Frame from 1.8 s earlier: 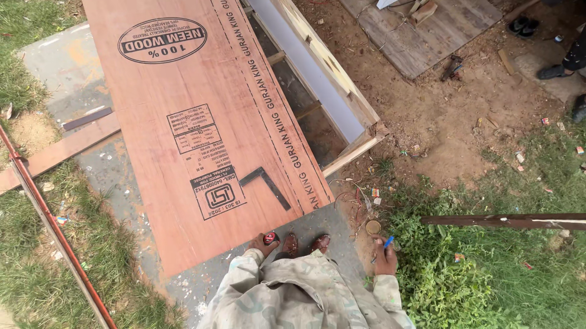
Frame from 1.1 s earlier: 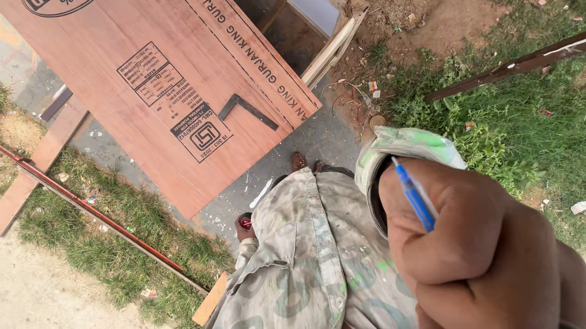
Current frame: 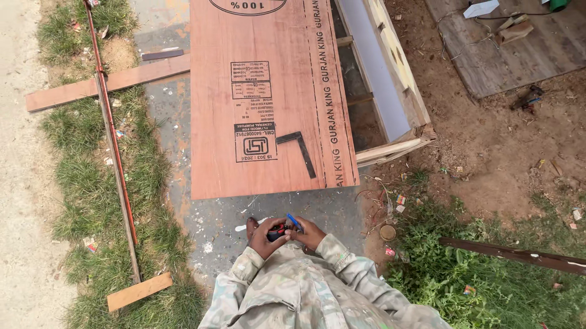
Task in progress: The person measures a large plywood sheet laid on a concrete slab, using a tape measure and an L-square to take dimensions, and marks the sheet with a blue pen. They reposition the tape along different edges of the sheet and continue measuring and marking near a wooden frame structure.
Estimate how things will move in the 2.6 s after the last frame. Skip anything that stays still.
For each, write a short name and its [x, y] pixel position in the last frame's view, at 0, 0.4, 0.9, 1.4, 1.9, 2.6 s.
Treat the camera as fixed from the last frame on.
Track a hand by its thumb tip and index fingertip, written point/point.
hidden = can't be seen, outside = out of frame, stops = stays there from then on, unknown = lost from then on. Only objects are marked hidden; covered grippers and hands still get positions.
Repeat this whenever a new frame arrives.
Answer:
red and black tape measure: [277, 232] [194, 227] [146, 237] [157, 215] [187, 188] [194, 191]
blue pen: [295, 222] [319, 183] [347, 194] [326, 280] [325, 303] [326, 308]
left hand: [288, 238]/[283, 219] [208, 229]/[207, 218] [161, 234]/[161, 229] [170, 212]/[168, 210] [196, 187]/[193, 185] [200, 192]/[197, 188]
right hand: [283, 231]/[285, 226] [306, 185]/[308, 186] [343, 184]/[337, 190] [317, 267]/[318, 273] [316, 294]/[318, 295] [316, 301]/[319, 301]

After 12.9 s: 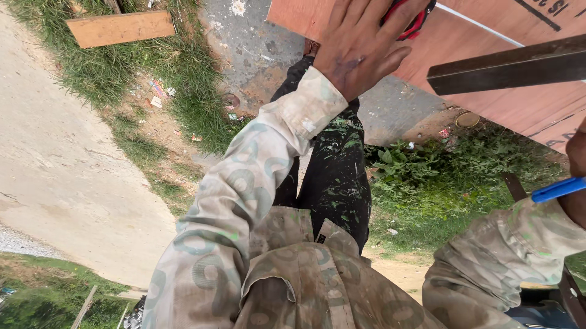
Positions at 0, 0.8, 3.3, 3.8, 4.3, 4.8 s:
red and black tape measure: [411, 17] [390, 17] hidden [408, 20] [466, 20] [418, 35]
black metal L-square: [508, 68] [323, 41] [328, 44] [332, 49] [389, 19] hidden
blue pen: [560, 189] [466, 64] hidden [437, 49] [471, 48] [464, 75]
left hand: [382, 44]/[400, 3] [327, 58]/[325, 50] [350, 54]/[341, 49] [357, 60]/[341, 55] [396, 55]/[372, 15] [421, 98]/[397, 20]
right hand: [511, 107]/[538, 103] [418, 45]/[445, 37] unknown

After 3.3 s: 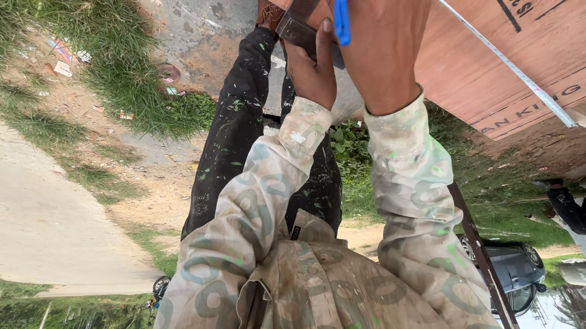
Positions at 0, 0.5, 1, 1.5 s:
red and black tape measure: hidden [399, 5] [451, 12] [410, 24]
black metal L-square: [300, 20] [313, 30] [389, 5] hidden
blue pen: hidden [427, 43] [454, 43] [453, 73]
left hand: [326, 35]/[314, 27] [343, 46]/[321, 37] [390, 46]/outside [407, 94]/[391, 5]

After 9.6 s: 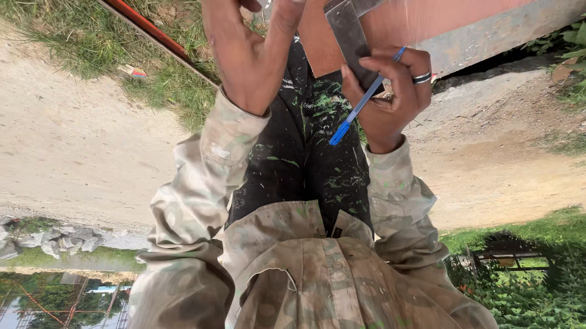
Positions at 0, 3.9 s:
blue pen: [368, 95] [381, 96]
right hand: [346, 65]/[366, 60] [356, 52]/[359, 39]

